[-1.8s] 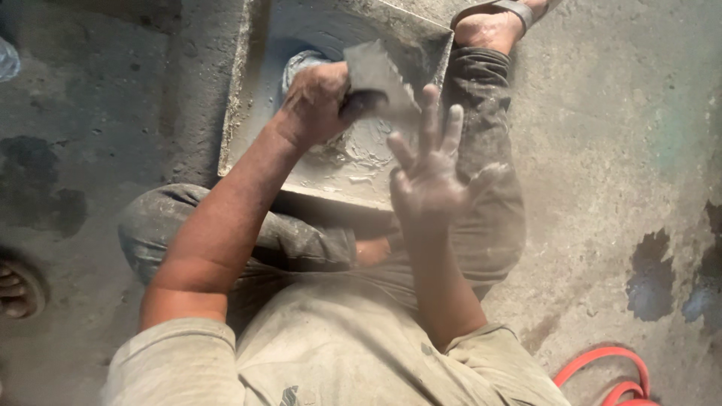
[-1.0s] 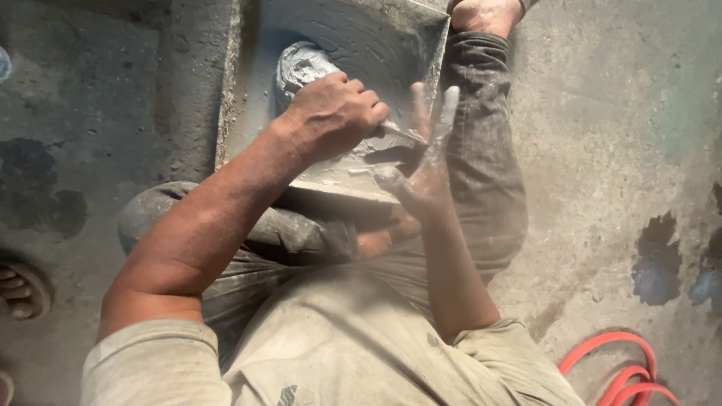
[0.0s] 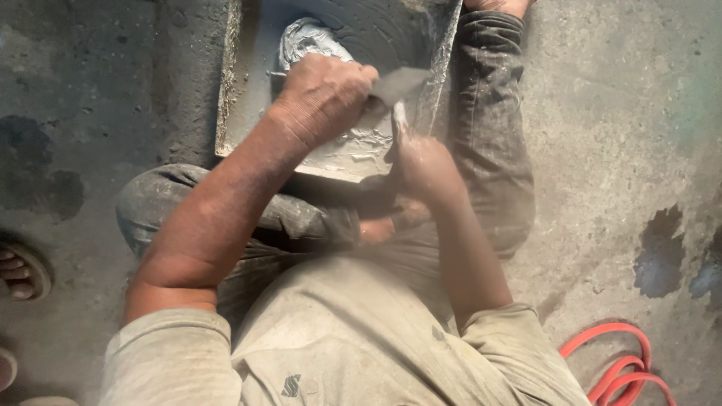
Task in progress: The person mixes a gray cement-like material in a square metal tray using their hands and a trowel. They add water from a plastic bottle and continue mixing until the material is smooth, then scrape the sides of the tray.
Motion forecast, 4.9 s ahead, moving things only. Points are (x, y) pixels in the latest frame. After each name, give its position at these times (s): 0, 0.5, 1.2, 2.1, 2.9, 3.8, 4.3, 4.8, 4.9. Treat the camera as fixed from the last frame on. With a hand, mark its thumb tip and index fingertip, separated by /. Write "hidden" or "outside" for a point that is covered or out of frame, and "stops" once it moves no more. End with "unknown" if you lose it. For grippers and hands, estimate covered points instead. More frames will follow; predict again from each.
flat T-shaped metal scraper: (381, 87) (378, 86) (395, 95) (379, 108) (385, 137) (371, 118) (390, 149) (390, 100) (382, 77)
left hand: (375, 92)/(356, 90) (364, 99)/(351, 97) (377, 119)/(363, 103) (360, 110)/(347, 111) (379, 137)/(383, 121) (374, 115)/(365, 102) (391, 137)/(370, 134) (388, 87)/(369, 90) (374, 69)/(358, 75)
right hand: (374, 177)/(400, 103) (399, 155)/(405, 150) (395, 140)/(432, 139) (411, 135)/(431, 111) (485, 203)/(456, 83) (395, 179)/(445, 96) (376, 153)/(407, 96) (339, 168)/(378, 123) (344, 188)/(397, 123)

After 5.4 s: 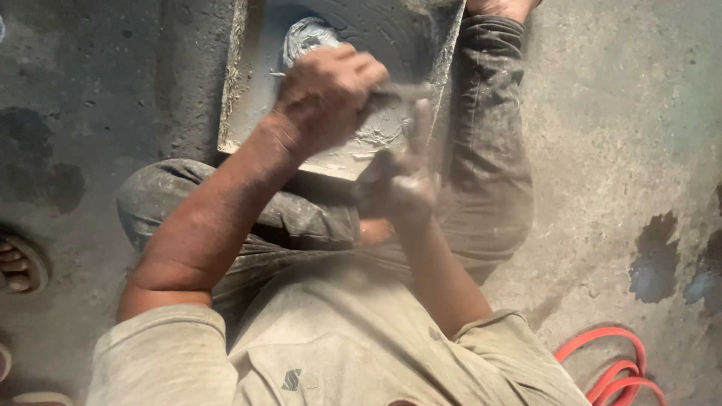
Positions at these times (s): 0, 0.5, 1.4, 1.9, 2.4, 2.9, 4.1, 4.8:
flat T-shaped metal scraper: (378, 90) (381, 109) (397, 124) (402, 140) (418, 164) (435, 183) (367, 137) (348, 89)
left hand: (398, 99)/(365, 92) (393, 119)/(367, 110) (389, 110)/(371, 105) (403, 126)/(385, 128) (420, 167)/(406, 159) (422, 182)/(421, 176) (361, 135)/(349, 135) (354, 103)/(343, 95)
right hand: (396, 183)/(412, 111) (409, 110)/(440, 68) (399, 130)/(410, 111) (378, 138)/(386, 110) (418, 136)/(417, 109) (387, 149)/(386, 123) (394, 124)/(416, 91) (507, 128)/(446, 74)

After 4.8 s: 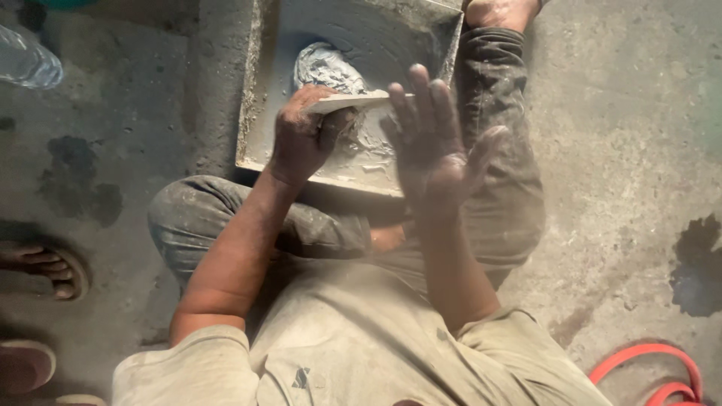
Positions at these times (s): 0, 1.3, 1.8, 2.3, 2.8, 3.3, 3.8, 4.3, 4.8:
flat T-shaped metal scraper: (350, 101) (381, 147) (359, 114) (359, 71) (356, 19) (360, 74) (395, 139) (354, 118) (349, 96)
left hand: (355, 114)/(346, 108) (379, 147)/(366, 149) (352, 109)/(342, 117) (365, 115)/(373, 102) (293, 86)/(287, 68) (269, 71)/(254, 54) (259, 80)/(250, 71) (255, 88)/(252, 81) (253, 91)/(251, 85)
right hand: (502, 128)/(439, 81) (447, 73)/(415, 58) (412, 140)/(395, 86) (363, 138)/(392, 97) (369, 40)/(381, 32) (376, 92)/(386, 96) (399, 128)/(396, 140) (369, 98)/(354, 106) (370, 82)/(350, 89)

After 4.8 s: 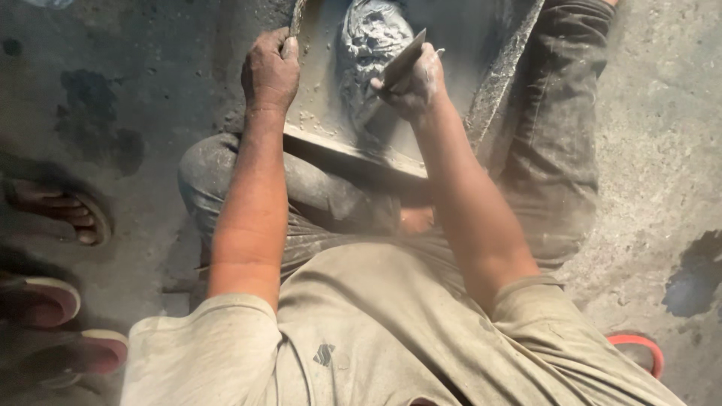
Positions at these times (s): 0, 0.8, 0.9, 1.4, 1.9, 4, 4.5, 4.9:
square metal mixing tray: (404, 62) (407, 65) (412, 41) (412, 41) (412, 41) (412, 41) (421, 27) outside
flat T-shaped metal scraper: (403, 62) (435, 103) (439, 108) (457, 96) stops
left hand: (294, 40)/(291, 32) (284, 39)/(261, 5) (264, 72)/(241, 35) (97, 216)/(203, 119) (169, 196)/(295, 126) (237, 241)/(203, 228) (239, 236)/(204, 222) (242, 148)/(208, 164)
right hand: (422, 45)/(398, 50) (445, 133)/(436, 99) (460, 132)/(445, 110) (350, 128)/(344, 132) (298, 230)/(287, 188) unknown

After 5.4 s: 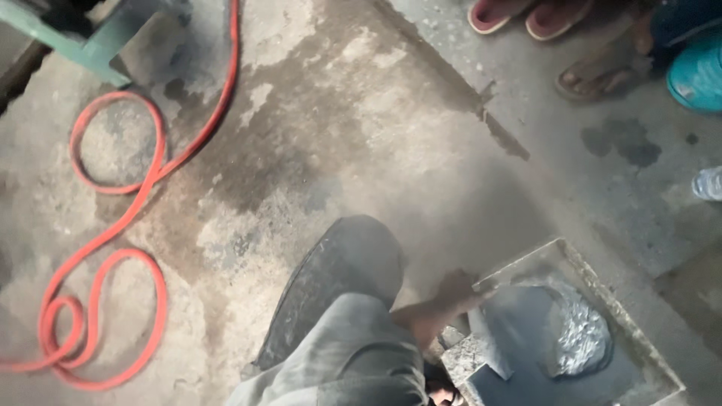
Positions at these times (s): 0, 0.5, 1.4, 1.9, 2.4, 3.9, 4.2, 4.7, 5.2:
square metal mixing tray: (558, 336) (577, 370) (236, 203) outside outside outside outside outside outside
left hand: (499, 285)/(488, 279) (518, 270)/(503, 276) (34, 147)/(94, 137) outside outside outside outside outside outside
right hand: (581, 351)/(600, 362) (608, 399)/(619, 405) (463, 168)/(509, 134) outside outside outside outside outside unknown

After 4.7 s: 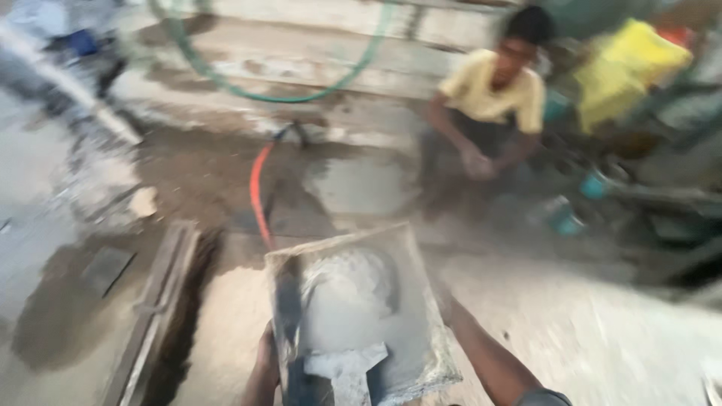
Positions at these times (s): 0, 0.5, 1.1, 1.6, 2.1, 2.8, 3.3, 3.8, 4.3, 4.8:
square metal mixing tray: (359, 321) (631, 389) outside (701, 377) (689, 385) (708, 384) (707, 386) (712, 383) stops
flat T-shaped metal scraper: (347, 370) (347, 370) (347, 370) (347, 370) (347, 370) outside outside outside outside (695, 368)
left hand: (278, 317)/(295, 312) (560, 313)/(575, 328) (688, 354)/(688, 362) (647, 352)/(646, 351) (617, 357)/(610, 359) (654, 376)/(633, 374) (649, 377)/(626, 374) (653, 375)/(633, 371) (656, 376)/(637, 371) (656, 381)/(634, 376)
right hand: (411, 268)/(394, 269) outside/(703, 384) outside outside outside outside (703, 404)/outside outside outside outside/(707, 385)

